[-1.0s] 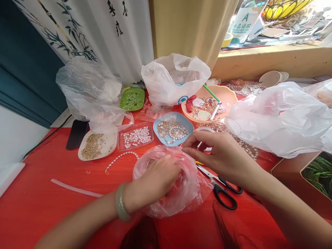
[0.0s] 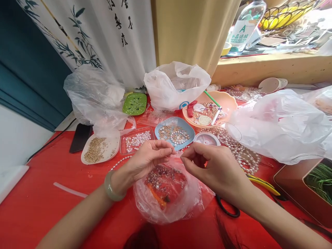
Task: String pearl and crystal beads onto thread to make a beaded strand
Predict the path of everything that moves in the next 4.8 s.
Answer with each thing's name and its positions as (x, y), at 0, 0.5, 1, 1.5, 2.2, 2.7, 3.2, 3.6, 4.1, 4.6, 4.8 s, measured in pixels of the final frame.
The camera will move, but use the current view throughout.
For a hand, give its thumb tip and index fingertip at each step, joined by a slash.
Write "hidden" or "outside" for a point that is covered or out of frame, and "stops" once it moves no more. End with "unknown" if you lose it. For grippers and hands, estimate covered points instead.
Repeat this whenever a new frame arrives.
left hand: (173, 151)/(172, 149) (173, 152)/(171, 149) (175, 156)/(172, 151) (173, 148)/(168, 146) (173, 147)/(173, 147) (174, 149)/(171, 148) (175, 149)/(172, 150) (174, 148)/(173, 149) (174, 151)/(174, 153) (119, 141)/(120, 143) unknown
right hand: (189, 159)/(186, 165) (188, 161)/(187, 168) (187, 162)/(186, 169) (182, 158)/(180, 163) (183, 159)/(181, 167) (183, 161)/(181, 169) (184, 162)/(182, 169) (183, 161)/(180, 169) (180, 160)/(179, 167) (178, 155)/(179, 161) (177, 156)/(178, 162)

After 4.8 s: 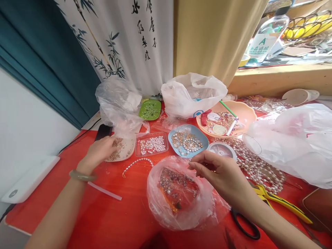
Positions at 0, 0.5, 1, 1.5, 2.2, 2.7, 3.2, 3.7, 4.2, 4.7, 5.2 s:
thin thread with strung beads: (189, 163) (188, 164) (189, 163) (188, 166) (187, 164) (186, 163) (186, 164) (186, 164) (186, 165) (185, 171) (185, 171)
right hand: (191, 163)/(192, 170) (190, 163)/(191, 169) (190, 163)/(192, 169) (187, 167)/(191, 175) (187, 166)/(189, 173) (187, 165)/(186, 170) (187, 165)/(187, 169) (188, 166)/(188, 171) (187, 167)/(187, 171) (184, 177)/(191, 181) (184, 175)/(191, 181)

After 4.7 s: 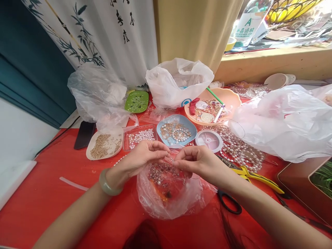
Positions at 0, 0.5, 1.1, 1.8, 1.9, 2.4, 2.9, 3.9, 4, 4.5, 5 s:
thin thread with strung beads: (173, 161) (173, 160) (173, 161) (174, 160) (173, 161) (173, 161) (173, 162) (172, 163) (172, 164) (171, 169) (171, 169)
left hand: (170, 154)/(169, 153) (169, 152)/(169, 152) (169, 154)/(169, 151) (170, 155)/(170, 152) (170, 155)/(170, 152) (172, 159)/(170, 153) (160, 172)/(164, 178) (164, 170)/(167, 171) (166, 168)/(168, 166) (167, 162)/(166, 159) (167, 164)/(166, 161)
right hand: (172, 166)/(179, 170) (171, 164)/(179, 170) (171, 164)/(179, 169) (171, 163)/(179, 169) (171, 163)/(179, 169) (170, 164)/(176, 168) (173, 163)/(176, 169) (172, 164)/(176, 170) (171, 166)/(176, 171) (169, 171)/(176, 176) (169, 171)/(176, 177)

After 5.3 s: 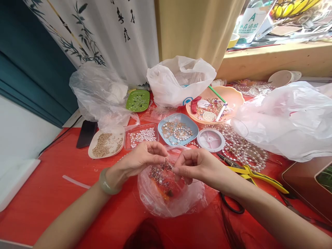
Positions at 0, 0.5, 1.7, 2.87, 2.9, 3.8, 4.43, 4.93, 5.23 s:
thin thread with strung beads: (172, 168) (172, 167) (174, 160) (213, 133) (212, 132) (215, 131) (217, 127) (227, 120) (228, 146)
left hand: (168, 161)/(167, 157) (169, 163)/(168, 159) (173, 160)/(174, 161) (128, 68)/(129, 66) (126, 69)/(127, 66) (108, 79)/(107, 74) (120, 92)/(117, 89) (161, 111)/(160, 109) (224, 142)/(229, 148)
right hand: (171, 170)/(178, 175) (172, 169)/(177, 175) (175, 164)/(172, 167) (228, 124)/(219, 132) (227, 124)/(219, 132) (217, 129)/(214, 137) (217, 126)/(215, 138) (228, 120)/(220, 124) (224, 161)/(205, 144)

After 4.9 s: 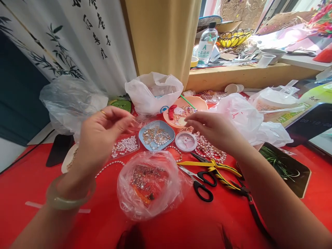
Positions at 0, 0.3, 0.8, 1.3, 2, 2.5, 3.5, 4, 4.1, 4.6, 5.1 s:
thin thread with strung beads: (185, 122) (173, 139) (169, 144) (166, 148) (173, 148) (172, 146) stops
left hand: (132, 119)/(131, 118) (171, 137)/(173, 141) (156, 141)/(156, 134) (146, 167)/(153, 173) (139, 171)/(144, 176) (141, 177)/(145, 182) (155, 165)/(155, 164) (156, 167)/(157, 166) (156, 167)/(157, 166) (155, 166)/(156, 166) (157, 169)/(158, 168)
right hand: (188, 123)/(185, 126) (169, 150)/(159, 140) unknown

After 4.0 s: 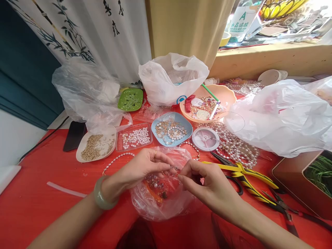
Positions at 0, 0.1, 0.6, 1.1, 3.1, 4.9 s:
thin thread with strung beads: (191, 146) (191, 146) (191, 146) (191, 146) (220, 122) (189, 146)
left hand: (174, 168)/(174, 167) (174, 168)/(174, 167) (172, 167)/(172, 166) (174, 171)/(175, 169) (93, 77)/(85, 69) unknown
right hand: (185, 178)/(185, 187) (185, 178)/(185, 187) (184, 178)/(184, 187) (180, 176)/(181, 184) (223, 119)/(211, 131) (182, 168)/(179, 173)

